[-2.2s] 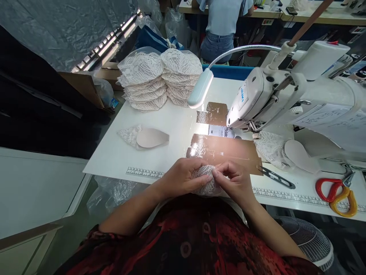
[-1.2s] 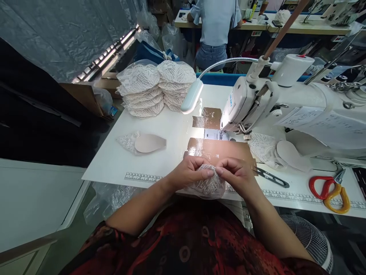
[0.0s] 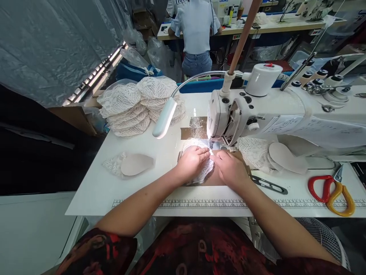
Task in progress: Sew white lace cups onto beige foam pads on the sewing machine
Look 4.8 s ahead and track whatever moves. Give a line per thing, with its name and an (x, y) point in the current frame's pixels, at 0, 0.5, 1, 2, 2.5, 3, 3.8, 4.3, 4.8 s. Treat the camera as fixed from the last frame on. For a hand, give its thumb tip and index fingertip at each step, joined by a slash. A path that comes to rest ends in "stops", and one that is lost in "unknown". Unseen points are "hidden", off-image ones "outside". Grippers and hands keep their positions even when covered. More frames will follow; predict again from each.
white lace cup with beige foam pad: (198, 160) (197, 152) (196, 148) (179, 154) (179, 154) (156, 158) (143, 159) stops
white lace cup with beige foam pad: (132, 164) (132, 164) (132, 164) (174, 192) (202, 196) (247, 182) (204, 211) (194, 194) (195, 194)
left hand: (209, 159)/(212, 155) (207, 153)/(211, 150) (205, 152)/(208, 143) (160, 190)/(160, 200) (192, 176)/(193, 178) (165, 171)/(159, 155) (189, 217)/(191, 177) (176, 184)/(182, 187) (163, 182)/(176, 186)
right hand: (219, 162)/(211, 160) (218, 161)/(209, 156) (218, 160)/(209, 153) (177, 207)/(182, 161) (201, 188)/(195, 183) (231, 199)/(231, 191) (195, 215)/(196, 207) (213, 192)/(201, 192) (197, 200)/(196, 195)

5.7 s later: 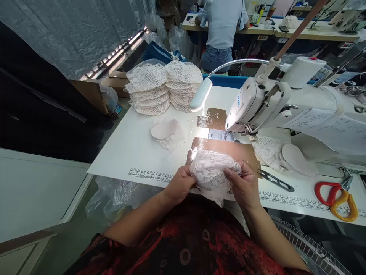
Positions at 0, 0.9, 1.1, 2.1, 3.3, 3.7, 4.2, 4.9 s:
white lace cup with beige foam pad: (213, 173) (206, 186) (206, 185) (210, 188) (207, 138) (210, 144) (209, 137) (210, 133)
left hand: (204, 179)/(206, 175) (204, 192)/(205, 155) (207, 184)/(206, 178) (212, 174)/(213, 176) (225, 144)/(222, 151) (225, 148)/(224, 150) (223, 142)/(224, 140) (217, 139)/(223, 133)
right hand: (225, 169)/(228, 172) (209, 186)/(208, 185) (210, 181)/(206, 181) (213, 173)/(213, 170) (237, 151)/(231, 150) (231, 153)/(222, 148) (231, 149)/(222, 141) (233, 150)/(223, 145)

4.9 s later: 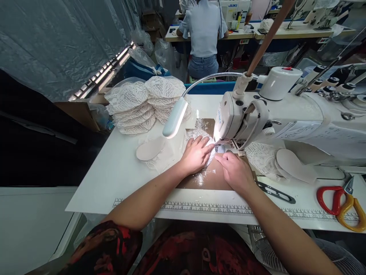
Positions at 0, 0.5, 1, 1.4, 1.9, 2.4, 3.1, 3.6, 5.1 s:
white lace cup with beige foam pad: (200, 147) (203, 182) (204, 183) (204, 180) (208, 177) (207, 173) (203, 167) (202, 167) (201, 165)
left hand: (208, 153)/(214, 145) (205, 164)/(213, 162) (210, 164)/(198, 158) (203, 158)/(206, 156) (212, 174)/(215, 160) (212, 169)/(216, 155) (210, 163)/(207, 165) (207, 165)/(209, 163) (206, 169)/(215, 163)
right hand: (226, 164)/(216, 159) (222, 171)/(213, 171) (223, 170)/(215, 170) (225, 170)/(216, 171) (225, 166)/(216, 161) (226, 165)/(218, 160) (225, 162)/(219, 164) (225, 177)/(218, 176) (228, 176)/(218, 171)

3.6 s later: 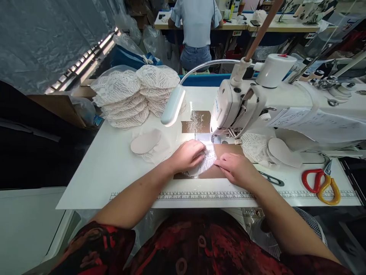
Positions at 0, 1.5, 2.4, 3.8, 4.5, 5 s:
white lace cup with beige foam pad: (199, 158) (197, 156) (196, 141) (196, 154) (197, 154) (199, 151)
left hand: (204, 155)/(205, 154) (203, 160)/(211, 153) (202, 146)/(211, 141) (204, 150)/(205, 147) (208, 153)/(211, 150) (206, 152)/(211, 148)
right hand: (221, 166)/(214, 165) (224, 166)/(214, 162) (220, 153)/(212, 151) (220, 150)/(211, 146) (221, 153)/(212, 150) (221, 153)/(212, 150)

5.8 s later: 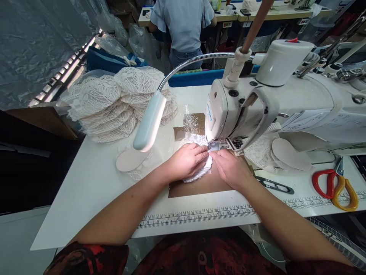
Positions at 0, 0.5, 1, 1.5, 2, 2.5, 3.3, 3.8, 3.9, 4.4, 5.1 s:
white lace cup with beige foam pad: (197, 158) (194, 153) (194, 151) (194, 150) (194, 149) (195, 150) (195, 148) (194, 148) (194, 147) (193, 148) (193, 145)
left hand: (207, 162)/(210, 155) (205, 157)/(209, 152) (203, 163)/(206, 155) (204, 163)/(202, 159) (204, 159)/(202, 158) (204, 166)/(210, 161) (201, 171)/(205, 160) (206, 167)/(206, 164) (204, 164)/(202, 164) (204, 170)/(206, 165) (204, 162)/(208, 151)
right hand: (220, 161)/(210, 156) (220, 160)/(209, 155) (220, 158)/(211, 153) (221, 162)/(208, 157) (221, 163)/(207, 158) (223, 165)/(212, 159) (219, 159)/(213, 152) (211, 161)/(210, 162) (213, 164)/(210, 165) (217, 165)/(209, 160) (220, 162)/(209, 154)

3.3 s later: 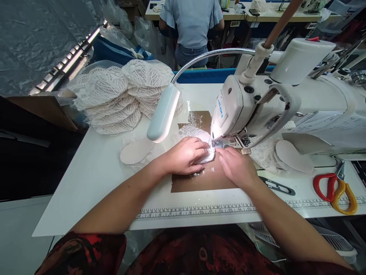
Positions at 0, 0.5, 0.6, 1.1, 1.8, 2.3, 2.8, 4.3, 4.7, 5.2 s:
white lace cup with beige foam pad: (138, 154) (138, 154) (138, 154) (138, 154) (138, 154) (138, 154) (138, 154) (136, 158) (190, 207) (205, 172)
white lace cup with beige foam pad: (199, 145) (198, 145) (198, 144) (197, 145) (197, 142) (196, 140) (195, 138) (177, 133) stops
left hand: (204, 168)/(209, 157) (210, 164)/(209, 161) (208, 161)/(206, 161) (208, 167)/(209, 162) (208, 159)/(212, 149) (208, 156)/(210, 154) (208, 154)/(209, 152) (128, 156)/(118, 160) (192, 185)/(194, 175) (208, 157)/(208, 157)
right hand: (223, 157)/(217, 150) (215, 158)/(214, 160) (216, 161)/(213, 163) (221, 163)/(212, 157) (223, 160)/(213, 152) (223, 158)/(213, 150) (222, 159)/(212, 150) (221, 160)/(212, 154) (223, 158)/(216, 154) (217, 167)/(217, 170)

